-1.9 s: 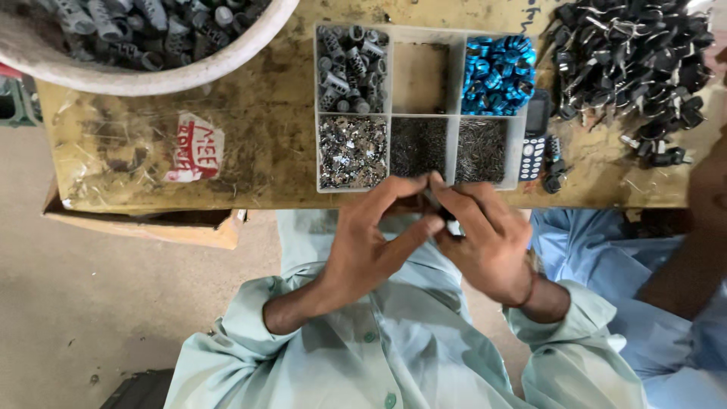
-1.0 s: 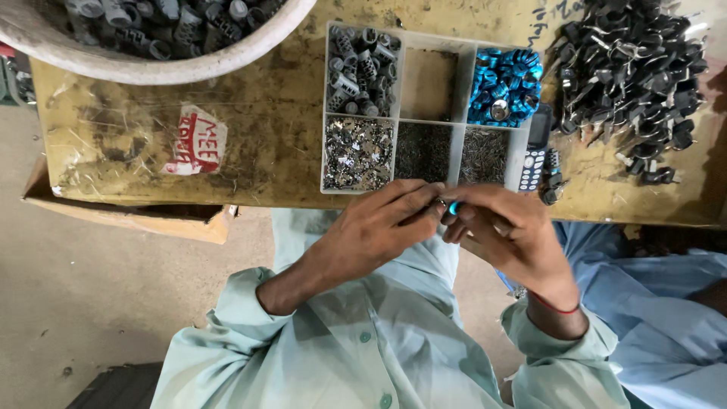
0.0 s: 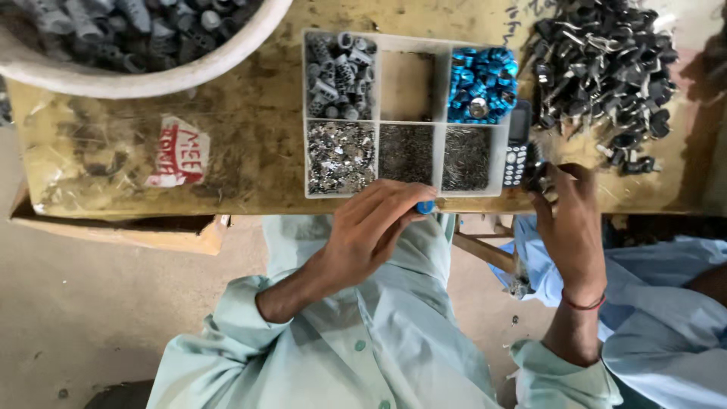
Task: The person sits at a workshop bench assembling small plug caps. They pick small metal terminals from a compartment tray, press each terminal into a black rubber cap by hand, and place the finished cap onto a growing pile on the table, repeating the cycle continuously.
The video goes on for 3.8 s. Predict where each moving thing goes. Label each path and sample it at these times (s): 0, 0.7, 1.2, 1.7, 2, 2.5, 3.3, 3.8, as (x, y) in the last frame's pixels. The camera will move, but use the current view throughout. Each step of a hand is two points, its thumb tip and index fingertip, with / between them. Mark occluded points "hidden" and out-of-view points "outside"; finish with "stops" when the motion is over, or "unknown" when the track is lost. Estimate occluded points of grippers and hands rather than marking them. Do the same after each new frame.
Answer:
shiny blue cap: (425, 207) (423, 207) (419, 219) (419, 232) (419, 239) hidden hidden hidden
blue-capped lock cylinder with black keys: (537, 170) (548, 157) (499, 182) (432, 217) hidden hidden hidden hidden
left hand: (419, 216)/(427, 192) (419, 217)/(422, 193) (396, 227)/(419, 201) (402, 240)/(417, 214) (409, 249)/(412, 233) (347, 190)/(346, 169) (340, 173)/(332, 163) (341, 173)/(339, 168)
right hand: (538, 196)/(551, 175) (567, 174)/(575, 173) (441, 216)/(448, 199) (445, 227)/(444, 175) (422, 252)/(414, 194) (471, 135)/(475, 87) (414, 160)/(416, 149) (425, 162)/(424, 158)

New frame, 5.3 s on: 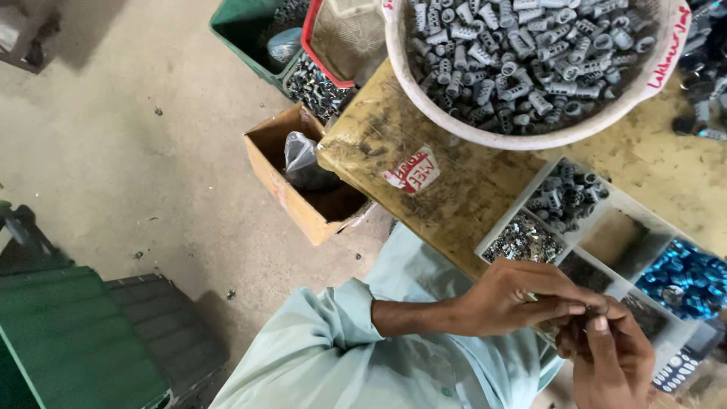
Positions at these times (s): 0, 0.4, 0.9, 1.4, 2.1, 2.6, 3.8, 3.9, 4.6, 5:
grey lock cylinder: hidden hidden hidden hidden hidden hidden hidden (591, 228) (565, 321) (562, 328)
small metal terminal: (591, 309) (590, 318) (598, 320) hidden hidden (574, 317) (548, 320) (547, 316) hidden hidden
left hand: (572, 314)/(589, 301) (574, 320)/(587, 310) (578, 320)/(589, 313) (580, 328)/(587, 315) (560, 310)/(565, 304) (563, 313)/(571, 314) (540, 316)/(543, 317) (539, 311)/(541, 313) (548, 319)/(538, 315) (549, 323)/(533, 319)
right hand: (602, 323)/(586, 306) (594, 327)/(592, 323) (609, 328)/(586, 320) (605, 326)/(611, 322) (631, 337)/(643, 325) (574, 332)/(586, 330) (580, 230)/(595, 226) (591, 248)/(608, 241) (577, 325)/(580, 307) (576, 335)/(576, 319)

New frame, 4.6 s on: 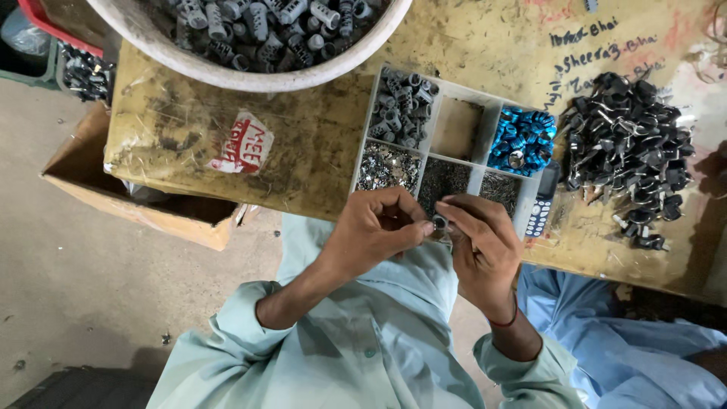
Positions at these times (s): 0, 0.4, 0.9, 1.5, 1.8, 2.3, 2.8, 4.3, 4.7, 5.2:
grey lock cylinder: (440, 223) (439, 230) (438, 230) (439, 240) (442, 247) (443, 234) (448, 235) (434, 234) (472, 224) (523, 210)
shiny blue cap: hidden hidden hidden hidden hidden hidden (520, 193) (446, 240) (481, 231) (528, 218)
left hand: (427, 228)/(418, 228) (428, 231)/(415, 234) (428, 229)/(421, 230) (430, 241)/(413, 242) (434, 249)/(418, 249) (433, 244)/(437, 226) (436, 248)/(445, 241) (442, 246)/(454, 229) (423, 263)/(451, 244) (388, 202)/(384, 197)
right hand: (451, 220)/(445, 205) (454, 229)/(445, 218) (456, 232)/(447, 217) (455, 240)/(450, 230) (455, 247)/(453, 235) (466, 239)/(467, 220) (527, 196)/(537, 192) (608, 189)/(609, 179) (462, 260)/(456, 228) (582, 219)/(593, 205)

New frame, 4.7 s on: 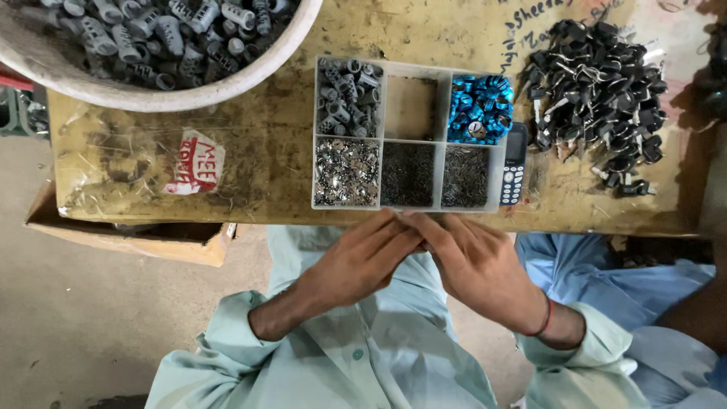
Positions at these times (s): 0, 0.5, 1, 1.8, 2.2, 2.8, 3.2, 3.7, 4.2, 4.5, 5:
grey lock cylinder: (443, 201) (492, 178) (546, 153) stops
shiny blue cap: (454, 206) (498, 186) (547, 163) stops
small metal terminal: hidden hidden hidden (394, 191) (417, 189) (418, 206) (416, 213) (419, 203) (425, 225) (425, 224) hidden
left hand: (400, 249)/(421, 226) (356, 193)/(350, 189) (355, 192)/(343, 187) (387, 195)/(388, 183) (406, 194)/(410, 179) (409, 210)/(415, 189) (408, 215)/(412, 206) (412, 208)/(415, 199) (414, 226)/(420, 218) (414, 225)/(419, 217) (405, 236)/(412, 229)
right hand: (438, 239)/(423, 209) (558, 175)/(567, 159) (411, 189)/(411, 173) (427, 179)/(426, 167) (427, 194)/(430, 186) (424, 214)/(426, 200) (452, 196)/(454, 186) (457, 200)/(460, 194) (430, 230)/(436, 222) (431, 230)/(437, 219) (424, 236)/(425, 225)

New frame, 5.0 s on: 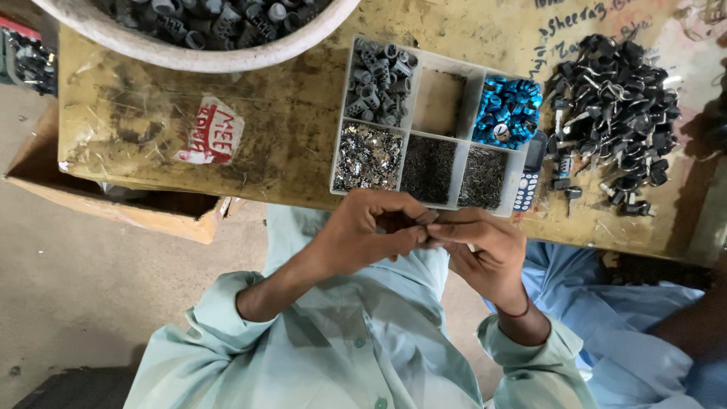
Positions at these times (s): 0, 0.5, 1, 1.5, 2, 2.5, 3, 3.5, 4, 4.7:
pair of black-headed keys: (568, 190) (568, 190) (568, 190) (568, 190) (568, 190) (568, 190) (568, 190) (568, 190) (568, 190) (451, 212)
grey lock cylinder: hidden hidden (432, 210) (432, 216) (440, 216) (435, 221) (439, 214) (431, 221) (421, 228) hidden
shiny blue cap: hidden hidden hidden hidden hidden hidden (453, 226) (444, 228) (432, 231) hidden
left hand: (418, 231)/(424, 226) (408, 204)/(410, 206) (419, 218)/(412, 219) (421, 220)/(411, 222) (422, 228)/(426, 212) (425, 225)/(427, 220) (406, 235)/(431, 225) (411, 255)/(437, 234) (427, 238)/(439, 218) (427, 233)/(437, 210)
right hand: (434, 234)/(438, 223) (430, 128)/(437, 114) (437, 223)/(439, 199) (454, 231)/(439, 204) (462, 210)/(460, 187) (512, 143)/(517, 134) (457, 243)/(459, 213) (446, 243)/(457, 213) (540, 226)/(546, 210) (438, 241)/(474, 219)

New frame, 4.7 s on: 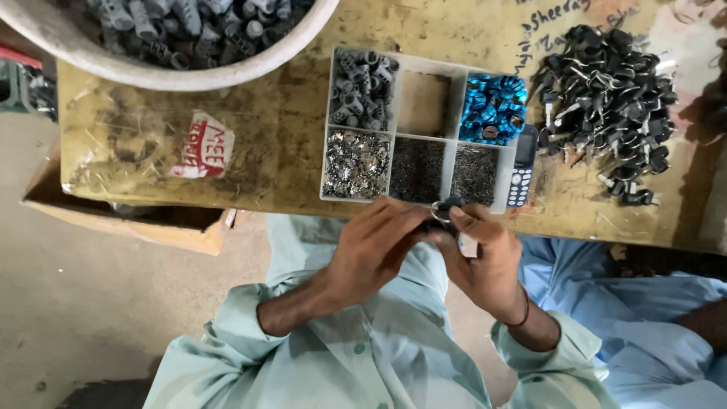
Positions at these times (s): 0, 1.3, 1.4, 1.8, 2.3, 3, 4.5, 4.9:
small metal terminal: hidden (381, 182) (390, 185) (429, 191) (432, 192) (430, 211) (427, 205) (431, 204)
left hand: (420, 233)/(428, 210) (376, 186)/(371, 175) (385, 189)/(382, 178) (417, 192)/(421, 179) (417, 194)/(426, 180) (419, 212)/(434, 197) (412, 208)/(422, 201) (420, 205)/(428, 193)
right hand: (435, 240)/(469, 217) (429, 175)/(429, 165) (431, 178)/(432, 170) (439, 191)/(436, 194) (441, 188)/(433, 198) (434, 203)/(432, 205) (435, 205)/(422, 211) (435, 205)/(431, 202)

